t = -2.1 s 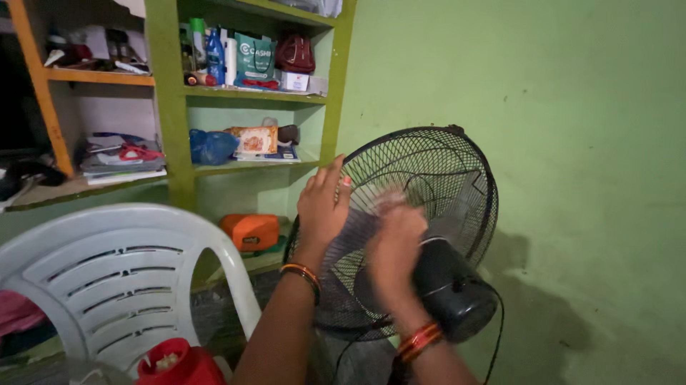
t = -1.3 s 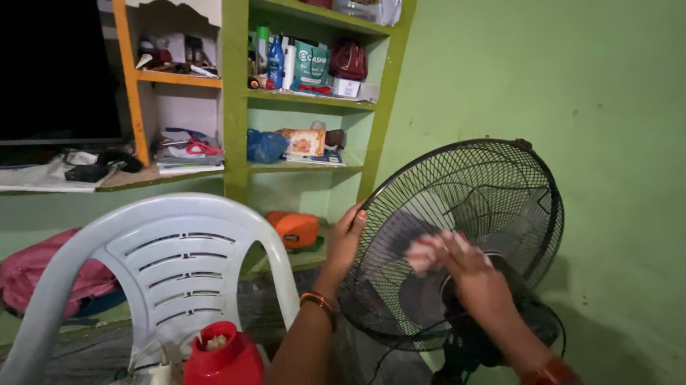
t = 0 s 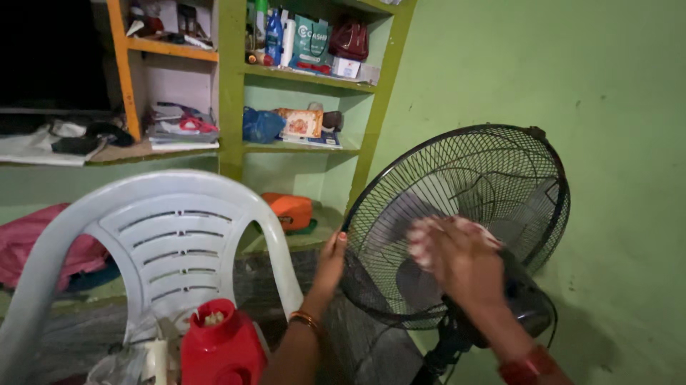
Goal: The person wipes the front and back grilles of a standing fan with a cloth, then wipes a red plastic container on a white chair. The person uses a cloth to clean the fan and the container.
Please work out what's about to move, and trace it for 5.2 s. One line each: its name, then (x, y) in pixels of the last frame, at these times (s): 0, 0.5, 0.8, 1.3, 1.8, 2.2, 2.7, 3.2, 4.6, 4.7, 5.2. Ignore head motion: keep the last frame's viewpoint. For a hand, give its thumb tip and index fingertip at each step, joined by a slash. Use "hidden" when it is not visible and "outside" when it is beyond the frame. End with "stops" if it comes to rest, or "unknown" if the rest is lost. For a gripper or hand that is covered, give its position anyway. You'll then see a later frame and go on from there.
black standing fan: (456, 228) (454, 224) (458, 229) (451, 228) (449, 226) (446, 224) (458, 226) (451, 226) (459, 227) (461, 225) (467, 216)
red and white striped cloth: (445, 236) (373, 225) (422, 257) (376, 256) (464, 241) (516, 240) (618, 285) (516, 344) (562, 315) (556, 322) (528, 310)
left hand: (342, 235)/(342, 227) (340, 244)/(337, 247) (344, 237)/(344, 228) (344, 251)/(340, 237) (337, 239)/(333, 234) (336, 237)/(330, 228) (429, 263)/(417, 230) (621, 295)/(539, 297) (554, 304)/(540, 296) (559, 302)/(548, 293) (530, 253)/(518, 250)
right hand: (442, 236)/(433, 222) (372, 251)/(366, 232) (426, 279)/(415, 260) (376, 279)/(362, 264) (453, 254)/(452, 243) (530, 256)/(515, 255) (592, 302)/(582, 289) (486, 361)/(505, 343) (564, 320)/(572, 304) (561, 320)/(566, 301) (521, 314)/(531, 296)

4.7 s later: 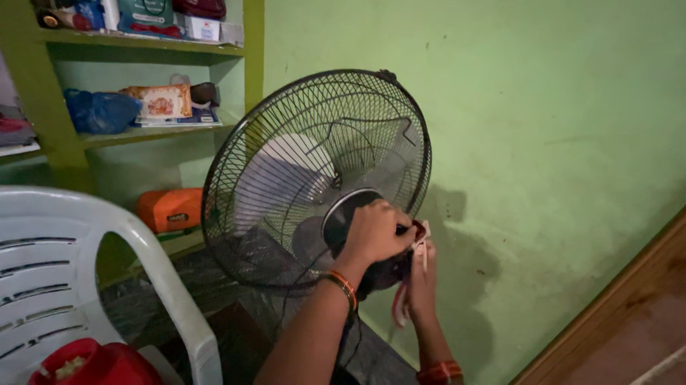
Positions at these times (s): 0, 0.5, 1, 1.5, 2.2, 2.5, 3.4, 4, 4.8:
black standing fan: (320, 185) (326, 175) (327, 176) (369, 193) (357, 190) (357, 186) (357, 185) (357, 189) (347, 187)
red and white striped cloth: (418, 248) (399, 245) (397, 254) (403, 296) (533, 87) (449, 168) (431, 224) (481, 204) (431, 257)
left hand: (413, 230)/(405, 226) (384, 195)/(376, 195) (376, 212)/(375, 209) (378, 243)/(381, 249) (378, 236)/(380, 242) stops
right hand: (420, 245)/(424, 228) (393, 250)/(401, 232) (365, 261)/(388, 253) (362, 301)/(397, 284) (488, 115)/(495, 102) (426, 189)/(450, 159) (416, 231)/(422, 209) (470, 200)/(485, 191) (419, 252)/(421, 248)

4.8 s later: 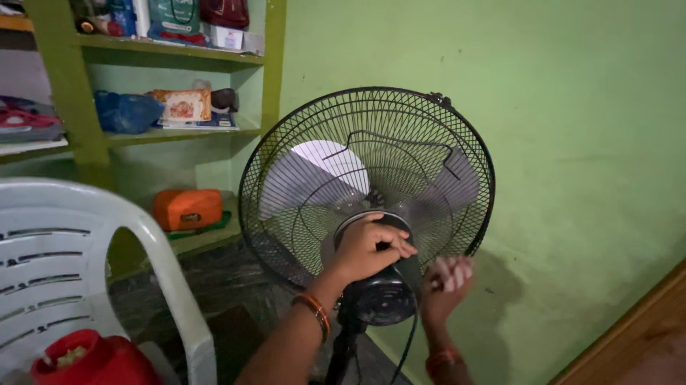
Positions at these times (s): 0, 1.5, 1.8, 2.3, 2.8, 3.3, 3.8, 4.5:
black standing fan: (368, 199) (367, 206) (369, 203) (367, 204) (351, 201) (335, 209) (322, 220) (307, 242)
red and white striped cloth: (449, 274) (358, 186) (362, 208) (361, 231) (376, 220) (387, 218) (395, 215) (389, 216)
left hand: (399, 249)/(400, 255) (368, 252)/(360, 237) (320, 189)/(291, 167) (334, 143)/(295, 124) (313, 165)/(276, 122) (301, 188)/(274, 148) (284, 200)/(270, 162) (285, 241)/(265, 213)
right hand: (437, 268)/(438, 264) (367, 191)/(370, 179) (369, 221)/(373, 203) (349, 256)/(359, 245) (375, 229)/(383, 226) (388, 226)/(394, 220) (396, 223)/(402, 218) (392, 223)/(394, 216)

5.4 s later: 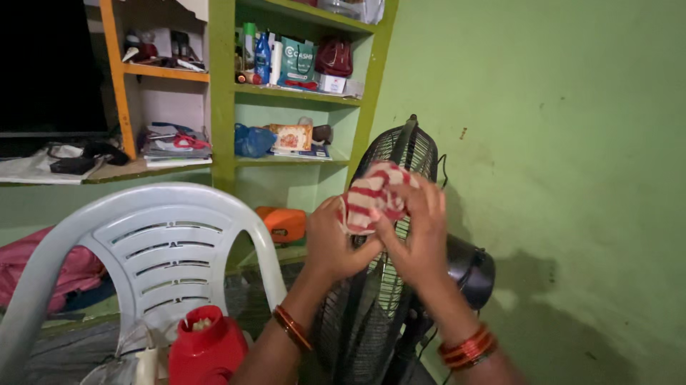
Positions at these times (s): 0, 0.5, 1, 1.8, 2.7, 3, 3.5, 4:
black standing fan: (386, 251) (381, 253) (380, 252) (386, 238) (392, 238) (391, 242) (418, 226) (432, 223)
red and white striped cloth: (375, 197) (444, 257) (411, 269) (424, 286) (423, 301) (472, 290) (484, 259) (479, 304)
left hand: (379, 237)/(370, 200) (383, 233)/(369, 208) (379, 234)/(366, 208) (379, 232)/(368, 194) (378, 255)/(368, 215) (377, 270)/(346, 204) (442, 264)/(399, 206) (458, 259)/(419, 204)
right hand: (380, 215)/(396, 189) (435, 253)/(440, 245) (399, 286)/(413, 272) (418, 287)/(425, 284) (412, 299)/(422, 307) (458, 295)/(490, 287) (469, 272)/(483, 254) (468, 295)/(498, 298)

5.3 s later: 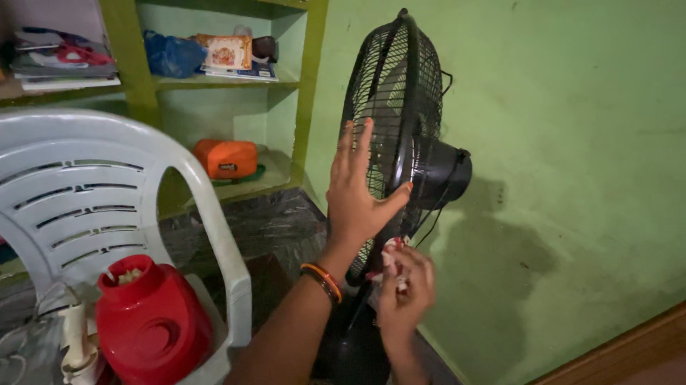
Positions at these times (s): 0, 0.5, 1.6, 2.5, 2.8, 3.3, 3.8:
black standing fan: (391, 152) (389, 151) (385, 156) (382, 156) (373, 152) (383, 161) (359, 178)
red and white striped cloth: (392, 262) (400, 273) (415, 269) (441, 118) (384, 92) (412, 102) (439, 94)
left hand: (408, 184)/(364, 119) (407, 183)/(363, 119) (403, 186)/(360, 123) (411, 195)/(343, 139) (428, 206)/(377, 161) (427, 223)/(403, 183) (457, 253)/(458, 233)
right hand: (391, 263)/(394, 252) (398, 262)/(405, 251) (426, 255)/(430, 250) (437, 112)/(451, 94) (377, 36)/(417, 22) (413, 38)/(429, 43) (423, 41)/(440, 40)

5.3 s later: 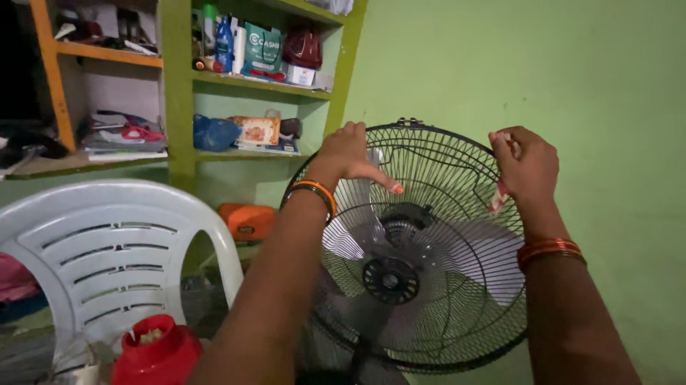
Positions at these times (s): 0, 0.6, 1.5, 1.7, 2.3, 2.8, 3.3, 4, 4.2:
red and white striped cloth: (503, 171) (447, 278) (461, 309) (439, 281) (428, 233) (405, 138) (421, 280) (392, 206) (395, 286)
left hand: (395, 192)/(359, 129) (392, 205)/(347, 128) (403, 218)/(356, 141) (400, 213)/(353, 137) (398, 206)/(350, 138) (395, 210)/(350, 141) (367, 228)/(353, 140) stops
right hand: (496, 137)/(502, 137) (415, 288)/(396, 271) (438, 322)/(418, 302) (427, 288)/(425, 270) (417, 242)/(420, 222) (426, 140)/(417, 114) (421, 293)/(412, 278) (385, 212)/(392, 205) (408, 289)/(405, 282)

